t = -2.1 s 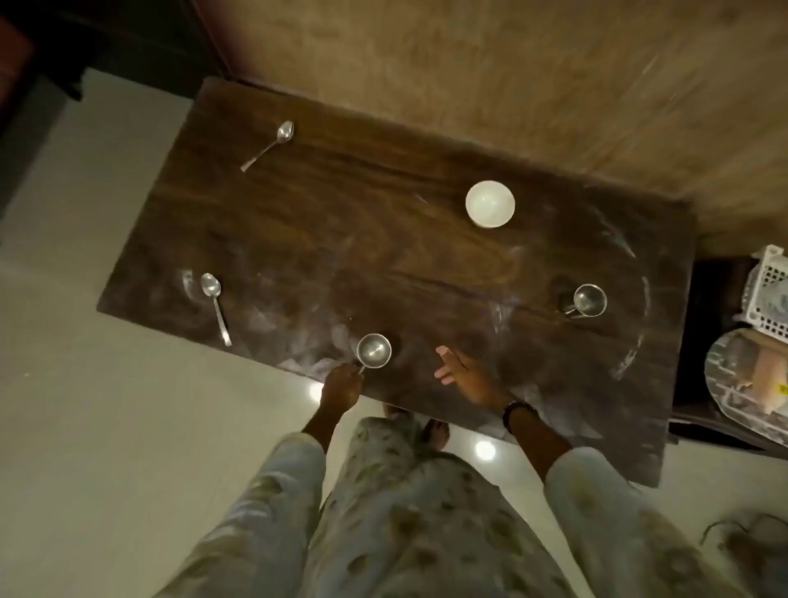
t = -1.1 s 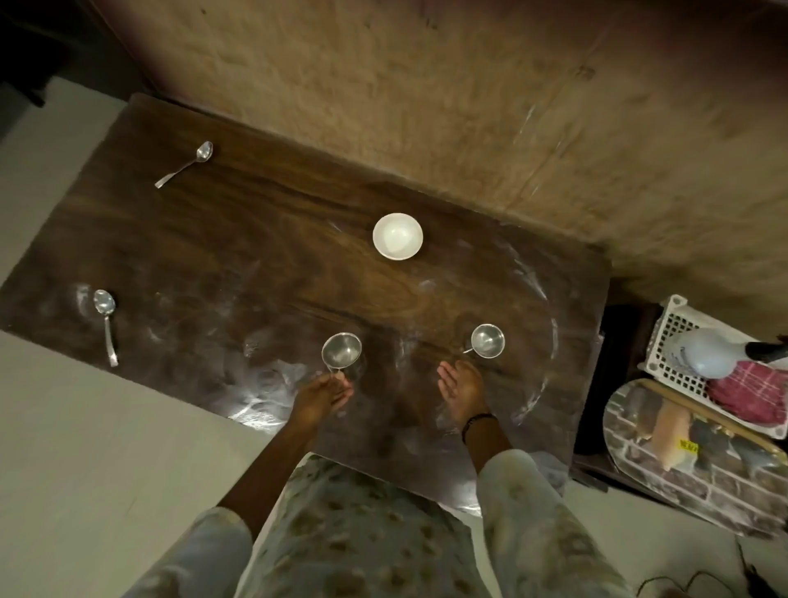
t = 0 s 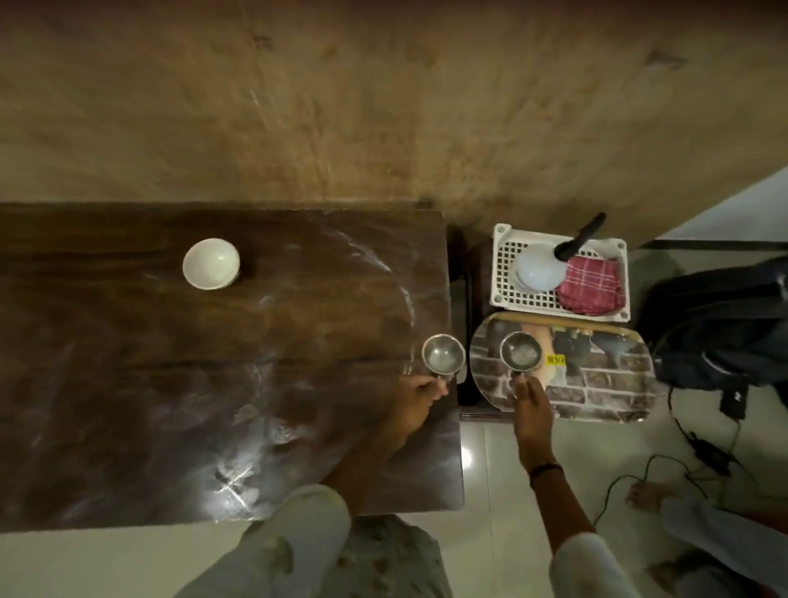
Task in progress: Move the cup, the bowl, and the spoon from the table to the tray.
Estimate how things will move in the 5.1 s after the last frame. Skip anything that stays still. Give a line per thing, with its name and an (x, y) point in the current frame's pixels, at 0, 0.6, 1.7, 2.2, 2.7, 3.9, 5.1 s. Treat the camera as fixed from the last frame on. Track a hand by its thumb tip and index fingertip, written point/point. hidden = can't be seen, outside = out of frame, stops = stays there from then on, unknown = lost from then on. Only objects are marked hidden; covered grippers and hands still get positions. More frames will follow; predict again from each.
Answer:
steel cup with handle: (443, 355) (579, 340) (585, 342) stops
steel cup with handle: (521, 353) (622, 347) stops
white bowl: (212, 264) (212, 264) (212, 264) (212, 264) hidden (530, 350) hidden
left hand: (442, 385)/(451, 395) (567, 360)/(567, 369) (301, 380)/(308, 381) outside/(3, 472) outside/(2, 462) (435, 386)/(445, 377) outside
right hand: (519, 379)/(507, 377) (611, 370)/(605, 364) (369, 391)/(362, 389) (183, 353)/(179, 353) unknown

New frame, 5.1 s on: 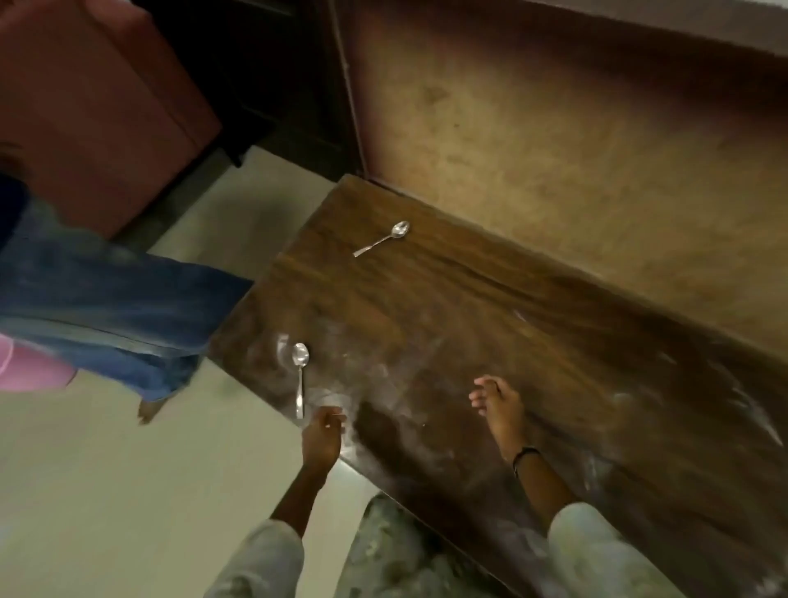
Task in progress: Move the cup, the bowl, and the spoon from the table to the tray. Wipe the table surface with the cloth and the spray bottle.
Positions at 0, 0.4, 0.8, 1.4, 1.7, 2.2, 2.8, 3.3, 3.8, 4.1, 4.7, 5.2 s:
steel spoon: (300, 376) (300, 376) (314, 371) (325, 370) (325, 371) (407, 393) (621, 536) (726, 593) outside outside outside outside
steel spoon: (383, 239) (383, 239) (383, 239) (386, 237) (393, 253) (408, 384) (625, 536) (728, 594) outside outside outside outside
left hand: (338, 423)/(349, 420) (293, 359)/(289, 357) (303, 347)/(309, 345) (318, 341)/(323, 338) (318, 345)/(323, 341) (393, 361)/(400, 366) (602, 494)/(612, 503) (704, 544)/(721, 563) outside outside outside outside
right hand: (488, 384)/(477, 386) (416, 336)/(407, 342) (394, 281)/(385, 287) (391, 236)/(394, 231) (399, 242)/(398, 239) (404, 358)/(405, 345) (608, 493)/(596, 471) outside outside outside outside outside

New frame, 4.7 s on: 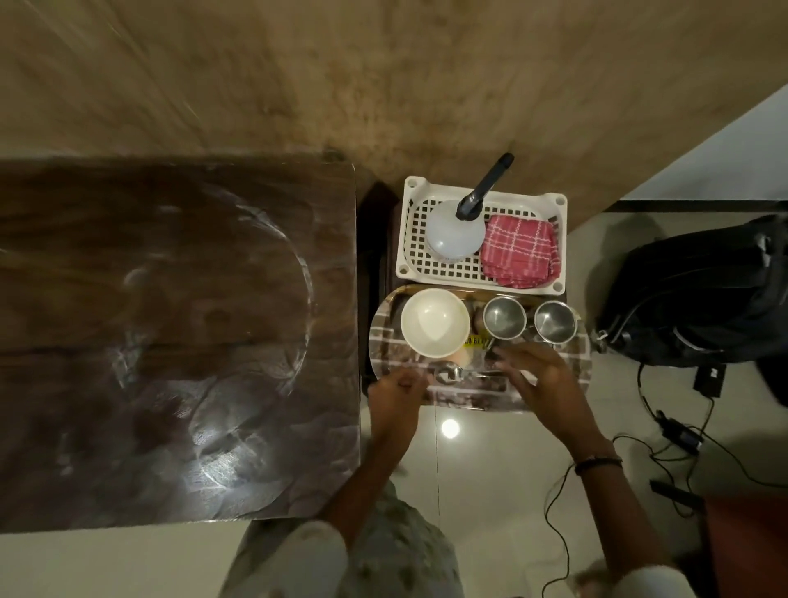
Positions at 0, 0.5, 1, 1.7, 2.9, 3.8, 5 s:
white spray bottle with black nozzle: (459, 224) (463, 217) (461, 216) (254, 527) (254, 592) (216, 588) (205, 555)
red checked cloth: (520, 252) (515, 253) (516, 250) (361, 432) (326, 451) (315, 444) (283, 462)
left hand: (424, 376)/(423, 382) (486, 236)/(464, 176) (476, 198)/(483, 188) (280, 512)/(286, 481) (290, 532)/(283, 507) (231, 524)/(226, 523) (222, 495)/(219, 499)
right hand: (504, 368)/(500, 350) (502, 248)/(512, 221) (511, 240)/(517, 219) (369, 427)/(362, 407) (309, 477)/(327, 432) (270, 477)/(295, 426) (241, 498)/(259, 445)

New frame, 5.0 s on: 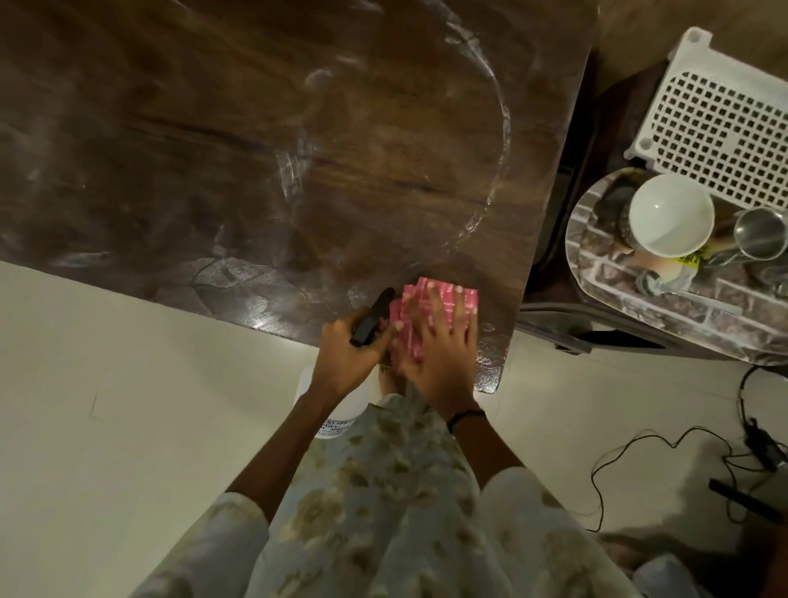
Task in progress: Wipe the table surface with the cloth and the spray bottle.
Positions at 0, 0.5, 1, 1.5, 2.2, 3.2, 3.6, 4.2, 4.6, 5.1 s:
white spray bottle with black nozzle: (341, 382) (407, 327) (406, 316) (412, 270) (407, 289) (435, 256) (439, 251) (405, 218) (392, 195) (413, 174)
red checked cloth: (433, 321) (480, 334) (494, 312) (467, 277) (492, 272) (508, 243) (509, 238) (485, 152) (526, 117) (530, 134)
left hand: (397, 324)/(385, 329) (492, 296)/(475, 301) (478, 269)/(460, 282) (464, 208)/(454, 218) (441, 255)/(429, 235) (504, 219)/(488, 217) (511, 212)/(491, 214) (456, 171)/(444, 181) (452, 142)/(442, 150) (486, 123)/(471, 132)
right hand: (394, 339)/(416, 296) (441, 345)/(466, 318) (465, 325)/(487, 296) (436, 296)/(452, 257) (465, 292)/(480, 254) (475, 257)/(496, 229) (477, 252)/(499, 226) (448, 173)/(467, 139) (491, 123)/(524, 99) (493, 143)/(524, 119)

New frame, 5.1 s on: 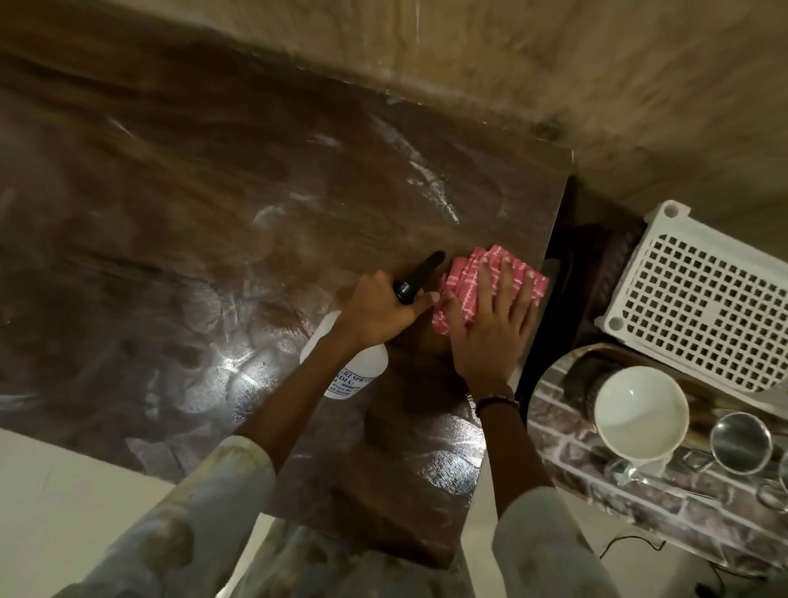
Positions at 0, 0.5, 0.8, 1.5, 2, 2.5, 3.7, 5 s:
white spray bottle with black nozzle: (355, 344) (401, 304) (399, 300) (346, 280) (334, 284) (316, 271) (259, 269) (247, 376)
red checked cloth: (490, 290) (495, 286) (513, 253) (519, 200) (491, 221) (491, 188) (404, 172) (436, 246)
left hand: (436, 294)/(422, 294) (493, 264)/(476, 260) (486, 250)/(470, 258) (430, 225)/(408, 238) (417, 219)/(391, 231) (393, 206)/(368, 218) (326, 196)/(305, 215) (332, 318)/(318, 318)
right hand: (449, 299)/(486, 268) (452, 299)/(488, 265) (472, 261)/(506, 231) (483, 211)/(515, 174) (456, 234)/(485, 199) (455, 199)/(487, 160) (375, 192)/(391, 149) (397, 253)/(433, 222)

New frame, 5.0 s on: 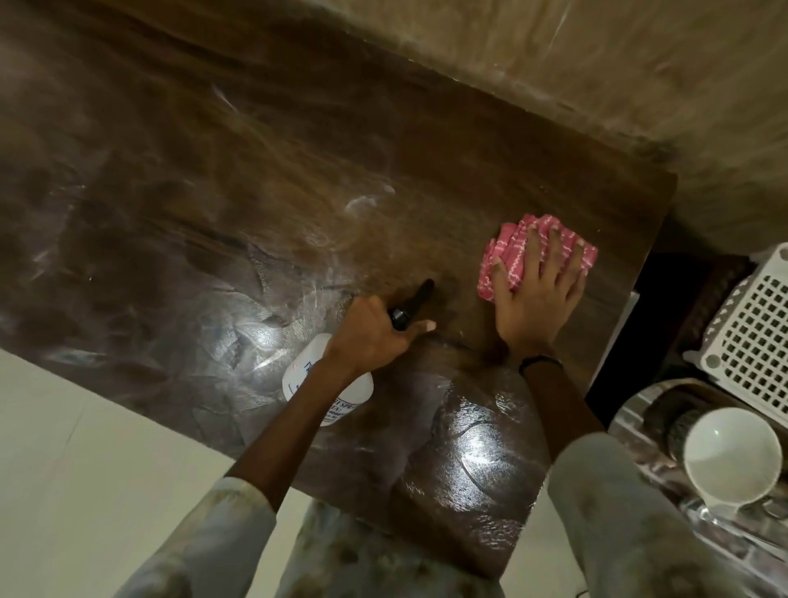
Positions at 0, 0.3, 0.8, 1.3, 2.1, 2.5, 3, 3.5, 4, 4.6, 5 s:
white spray bottle with black nozzle: (340, 367) (332, 380) (326, 379) (322, 377) (302, 471) (295, 487) (270, 492) (263, 510) (257, 516) (266, 583) (230, 583)
red checked cloth: (536, 259) (440, 251) (465, 224) (472, 255) (508, 359) (491, 372) (435, 403) (378, 395) (339, 351) (440, 454) (406, 463)
left hand: (433, 320)/(413, 317) (416, 329)/(397, 329) (403, 321)/(387, 328) (389, 312)/(376, 325) (391, 428)/(381, 424) (378, 441)/(365, 428) (339, 428)/(332, 424) (324, 446)/(316, 447) (311, 452)/(302, 456) (348, 541)/(346, 507) (312, 533)/(305, 519)
right hand: (495, 261)/(531, 234) (403, 272)/(423, 228) (420, 237)/(452, 197) (436, 270)/(463, 229) (473, 370)/(506, 332) (452, 383)/(486, 343) (405, 426)/(421, 376) (353, 421)/(361, 369) (310, 388)/(323, 333) (402, 472)/(437, 430) (366, 480)/(398, 439)

